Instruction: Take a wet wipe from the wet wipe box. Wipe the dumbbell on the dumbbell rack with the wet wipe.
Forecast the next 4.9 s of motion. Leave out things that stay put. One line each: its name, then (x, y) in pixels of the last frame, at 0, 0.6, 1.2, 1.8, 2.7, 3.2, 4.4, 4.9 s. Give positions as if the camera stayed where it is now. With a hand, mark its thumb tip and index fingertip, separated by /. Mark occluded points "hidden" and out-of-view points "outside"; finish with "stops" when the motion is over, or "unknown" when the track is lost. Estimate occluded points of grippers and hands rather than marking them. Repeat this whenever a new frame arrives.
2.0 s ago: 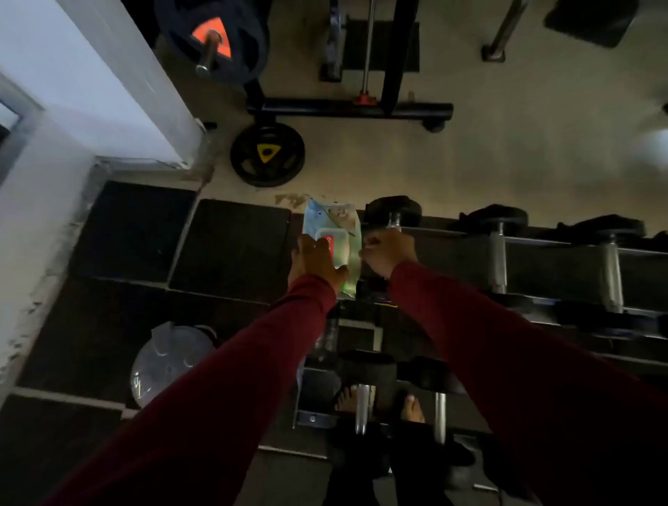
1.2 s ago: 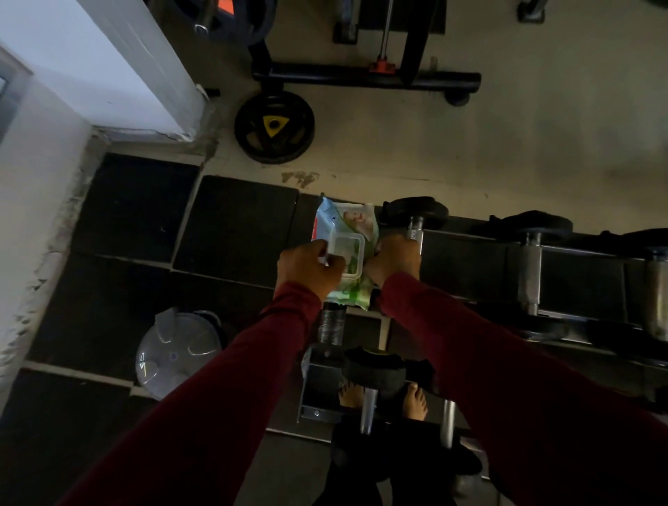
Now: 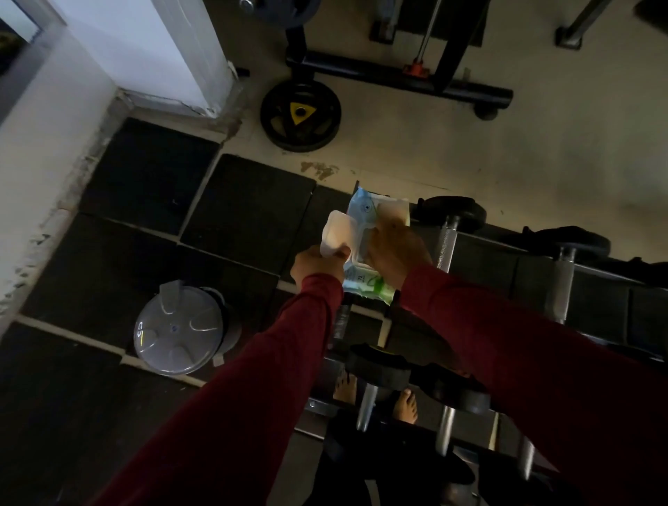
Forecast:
white wet wipe: hidden (378, 254) (454, 266) (440, 272) (430, 279) (435, 285) (460, 233) (460, 230)
left hand: (349, 244)/(334, 253) (345, 243)/(330, 252) (366, 268)/(334, 258) (432, 313)/(423, 285) (426, 312)/(417, 283) (431, 316)/(417, 292) stops
right hand: (375, 255)/(379, 237) (398, 240)/(405, 241) (490, 249)/(486, 243) (457, 282)/(456, 286) (443, 288)/(447, 288) (435, 282)/(453, 291) (462, 245)/(462, 237) (460, 254)/(454, 228)

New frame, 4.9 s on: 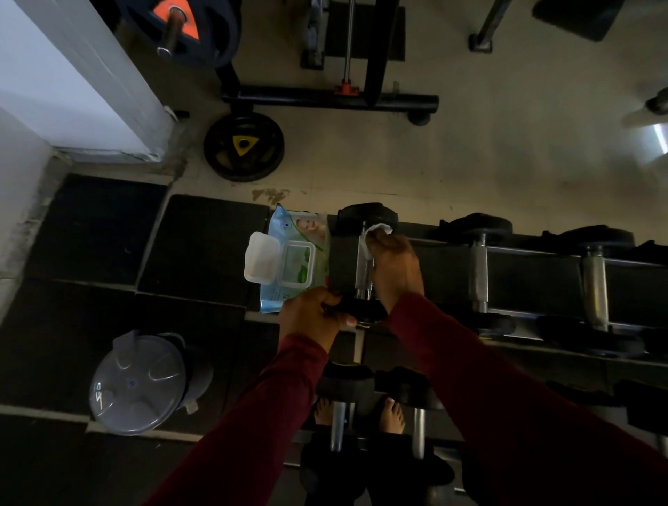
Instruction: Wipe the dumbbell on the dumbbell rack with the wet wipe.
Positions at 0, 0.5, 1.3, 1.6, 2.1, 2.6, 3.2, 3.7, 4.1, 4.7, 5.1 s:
white wet wipe: (376, 234) (362, 238) (365, 276) (359, 242) (354, 250) (400, 261) (393, 268) (376, 287) (368, 275) (359, 272) (356, 287)
left hand: (354, 321)/(343, 302) (354, 319)/(341, 301) (353, 321)/(342, 302) (354, 320)/(341, 301) (355, 321)/(342, 302) (381, 326)/(382, 304) (367, 331)/(378, 299) (365, 327)/(345, 294) (365, 329)/(346, 295) (362, 327)/(344, 293) (367, 327)/(350, 295)
right hand: (380, 256)/(372, 233) (372, 257)/(363, 232) (372, 282)/(374, 279) (371, 247)/(370, 240) (368, 256)/(357, 247) (409, 266)/(401, 251) (395, 273)/(396, 256) (382, 287)/(378, 285) (374, 277)/(374, 274) (366, 270)/(361, 273) (361, 277)/(353, 276)

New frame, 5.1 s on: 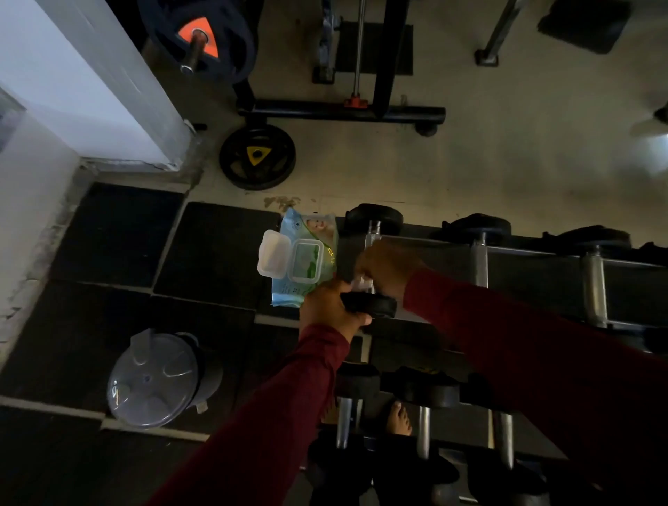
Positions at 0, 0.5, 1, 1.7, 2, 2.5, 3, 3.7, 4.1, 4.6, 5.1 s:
white wet wipe: (361, 283) (496, 289) (487, 299) (468, 299) (470, 298) (481, 244) (482, 244) (467, 249) (479, 245) (481, 258) (467, 263)
left hand: (371, 318)/(356, 289) (493, 329)/(477, 304) (482, 325)/(472, 308) (485, 325)/(464, 308) (489, 328)/(465, 310) (485, 323)/(461, 308) stops
right hand: (366, 273)/(358, 272) (497, 291)/(500, 288) (490, 294)/(486, 293) (475, 295)/(477, 290) (475, 299)/(478, 289) (483, 241)/(489, 240) (487, 241)/(495, 241) (478, 245)/(471, 244) (492, 245)/(492, 242) (490, 257)/(494, 255) (472, 264)/(470, 261)

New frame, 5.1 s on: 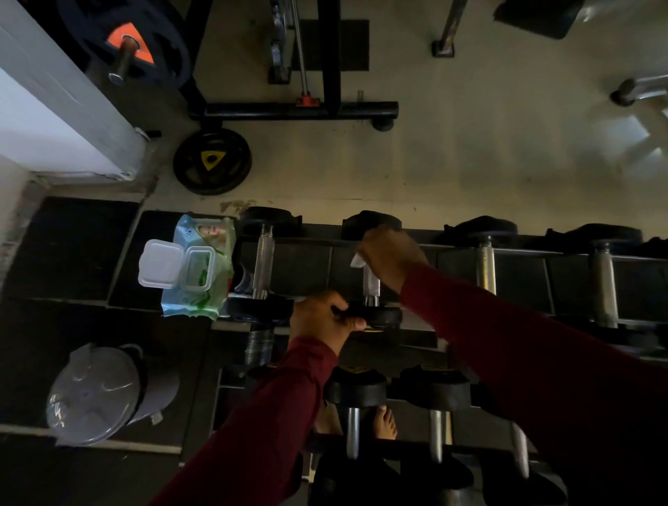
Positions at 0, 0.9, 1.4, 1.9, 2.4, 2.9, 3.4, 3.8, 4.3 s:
white wet wipe: (359, 261) (405, 259) (378, 272) (363, 273) (365, 289) (521, 295) (498, 308) stops
left hand: (365, 323)/(349, 308) (372, 342)/(387, 305) (367, 330)/(355, 300) (368, 329)/(357, 299) (371, 328)/(361, 300) (506, 340)/(491, 316) (500, 332)/(492, 317) (501, 335)/(490, 317) (496, 334)/(484, 314)
right hand: (363, 262)/(363, 258) (412, 257)/(413, 254) (384, 271)/(385, 266) (366, 268)/(360, 267) (366, 282)/(360, 277) (517, 294)/(514, 283) (505, 302)/(503, 301) (501, 304)/(506, 301) (497, 303)/(501, 302)

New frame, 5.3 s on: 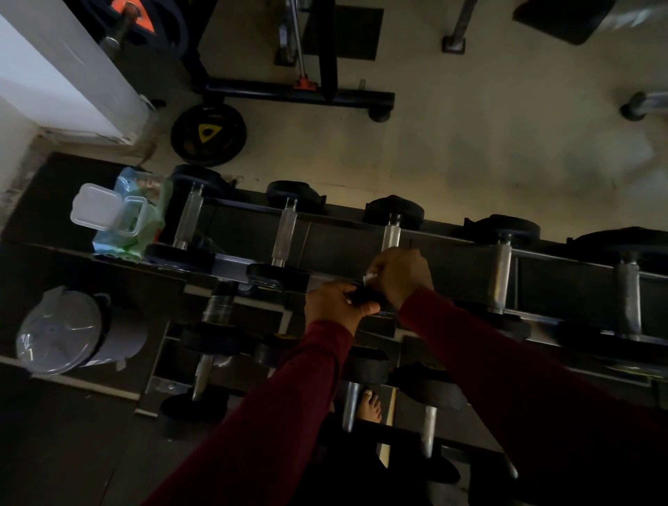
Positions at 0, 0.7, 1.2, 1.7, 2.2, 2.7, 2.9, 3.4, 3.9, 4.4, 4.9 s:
white wet wipe: (371, 278) (398, 232) (403, 233) (386, 227) (402, 233) (393, 276) (396, 235) (379, 240) (420, 255) (433, 253) (399, 243)
left hand: (378, 309)/(363, 294) (378, 308)/(357, 288) (376, 309)/(357, 289) (376, 309)/(357, 288) (377, 309)/(357, 289) (375, 308)/(358, 292) (376, 308)/(357, 290) (378, 307)/(359, 291) (403, 322)/(401, 297) (387, 322)/(409, 286) (381, 316)/(373, 282)
right hand: (368, 276)/(372, 273) (408, 228)/(411, 225) (405, 228)/(408, 228) (391, 224)/(388, 225) (409, 228)/(413, 226) (398, 274)/(400, 272) (403, 231)/(404, 226) (381, 235)/(380, 240) (426, 251)/(423, 242) (437, 256)/(436, 249) (402, 241)/(401, 242)

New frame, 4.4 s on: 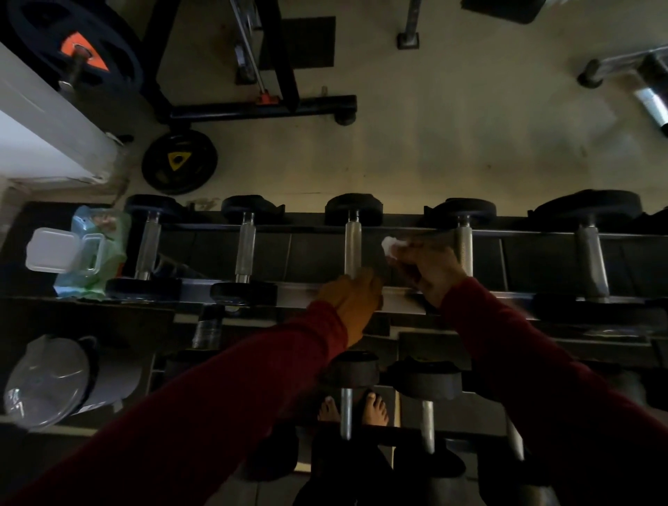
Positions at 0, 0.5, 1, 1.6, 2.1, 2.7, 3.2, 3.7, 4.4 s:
white wet wipe: (391, 246) (358, 241) (347, 234) (340, 277) (459, 273) (474, 284) (463, 283) (457, 281) (463, 277)
left hand: (356, 322)/(374, 282) (349, 318)/(337, 284) (344, 316)/(331, 286) (337, 315)/(329, 287) (394, 310)/(394, 291) (471, 315)/(450, 295) (469, 314)/(447, 294) (467, 316)/(442, 295) (470, 317)/(443, 300)
right hand: (395, 248)/(396, 242) (361, 239)/(360, 240) (357, 233)/(351, 232) (343, 271)/(340, 266) (456, 270)/(458, 267) (476, 283)/(475, 278) (475, 284)/(476, 281) (461, 286)/(472, 276) (471, 273)/(471, 268)

